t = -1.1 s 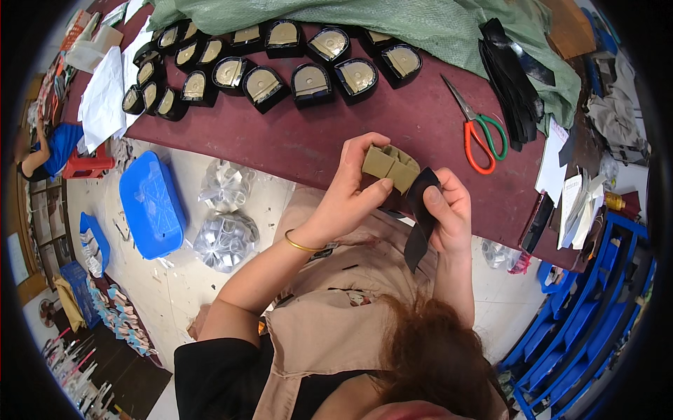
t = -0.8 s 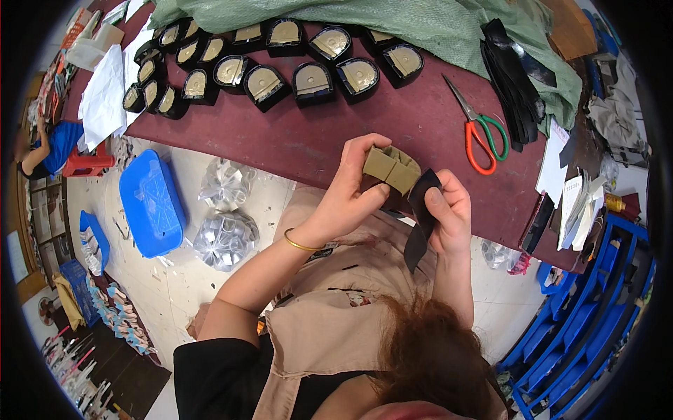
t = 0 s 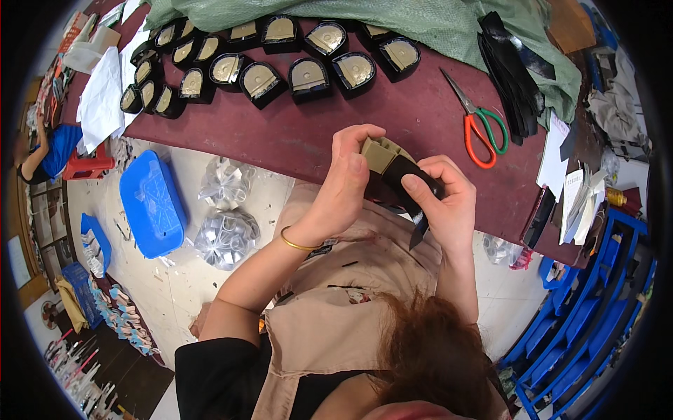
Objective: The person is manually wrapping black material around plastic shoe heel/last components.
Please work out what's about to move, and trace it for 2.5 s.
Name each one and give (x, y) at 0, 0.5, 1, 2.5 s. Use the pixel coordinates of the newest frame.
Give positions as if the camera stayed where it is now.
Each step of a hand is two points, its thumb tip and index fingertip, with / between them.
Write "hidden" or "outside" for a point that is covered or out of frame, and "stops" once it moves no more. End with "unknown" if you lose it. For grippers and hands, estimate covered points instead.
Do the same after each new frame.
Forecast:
olive plastic shoe heel block: (387, 161) (371, 157) (382, 179) (399, 177)
black wrapping strip: (413, 191) (399, 188) (400, 208) (410, 173)
left hand: (356, 151)/(377, 136) (366, 164)/(356, 118) (370, 202)/(387, 141) (392, 203)/(407, 143)
right hand: (405, 178)/(415, 176) (406, 195)/(420, 187) (396, 211)/(407, 193) (403, 194)/(418, 188)

